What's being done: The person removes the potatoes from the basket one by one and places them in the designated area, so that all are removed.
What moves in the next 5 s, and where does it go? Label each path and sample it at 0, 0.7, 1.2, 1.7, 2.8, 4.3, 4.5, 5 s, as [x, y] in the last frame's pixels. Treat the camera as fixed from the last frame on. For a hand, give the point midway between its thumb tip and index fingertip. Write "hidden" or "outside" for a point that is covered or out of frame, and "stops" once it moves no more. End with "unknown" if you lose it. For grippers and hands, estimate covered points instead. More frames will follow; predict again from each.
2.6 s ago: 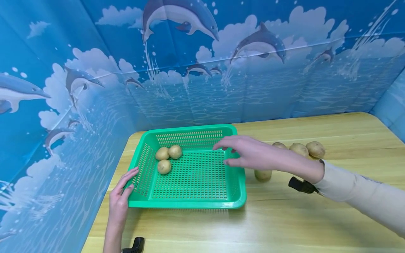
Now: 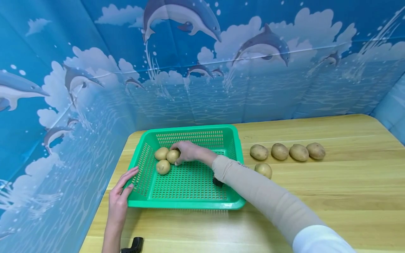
round yellow potato: [173, 156] [174, 155] [168, 149] [163, 150] [176, 153] [246, 161] [254, 165] [273, 167]
right hand: [178, 158] [179, 159] [173, 152] [168, 153] [180, 159] [249, 163] [257, 166] [276, 167]

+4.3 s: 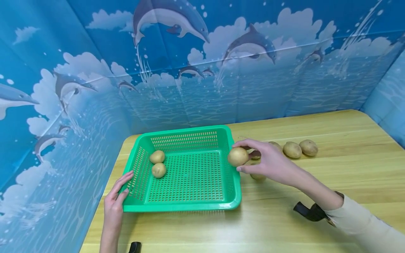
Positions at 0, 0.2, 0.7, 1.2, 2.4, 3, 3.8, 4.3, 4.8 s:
round yellow potato: [238, 157] [246, 160] [265, 162] [275, 164] [278, 170] stops
right hand: [241, 159] [249, 161] [267, 162] [278, 163] [281, 169] [282, 171] [283, 170] [288, 168] [275, 163]

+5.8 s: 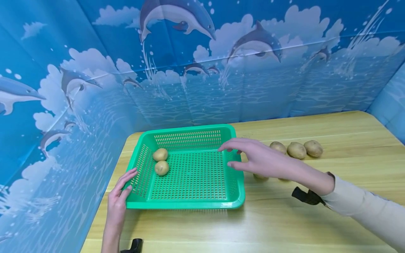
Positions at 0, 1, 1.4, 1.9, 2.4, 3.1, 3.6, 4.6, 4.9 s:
large oval potato: [160, 155] [160, 155] [160, 155] [160, 155] [160, 155] [160, 155] [159, 155] [154, 148] [152, 144]
right hand: [229, 158] [189, 153] [174, 146] [165, 149] [162, 150] [162, 154] [162, 155] [156, 147] [154, 144]

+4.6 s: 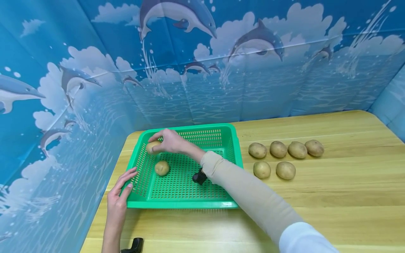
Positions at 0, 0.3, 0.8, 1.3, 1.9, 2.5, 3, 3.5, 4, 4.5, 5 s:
large oval potato: [154, 147] [152, 143] [149, 141] [150, 137] [168, 133] [196, 140] [215, 143] [234, 150] [252, 157] [278, 158] [302, 164]
right hand: [156, 146] [154, 143] [151, 142] [151, 139] [168, 136] [197, 142] [218, 145] [237, 152] [256, 158] [283, 158] [307, 161]

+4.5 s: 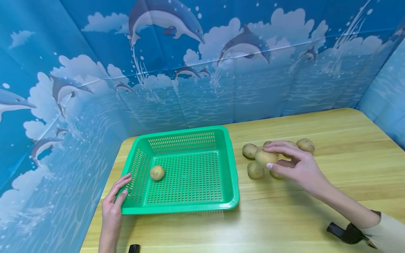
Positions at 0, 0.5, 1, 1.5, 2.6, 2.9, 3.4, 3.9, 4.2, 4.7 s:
large oval potato: [266, 157] [290, 162] [298, 166] stops
right hand: [273, 158] [297, 159] [303, 164] [301, 165] [304, 162] [297, 159] [271, 159] [244, 159] [227, 162] [205, 161]

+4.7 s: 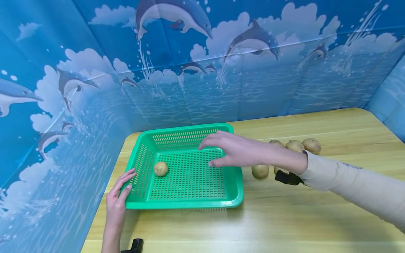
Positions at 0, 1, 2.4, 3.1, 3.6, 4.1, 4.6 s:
small round potato: [161, 169] [161, 169] [161, 168] [161, 170] [157, 164] [152, 156] [148, 151]
right hand: [210, 159] [171, 153] [165, 169] [165, 172] [163, 167] [156, 158] [151, 154]

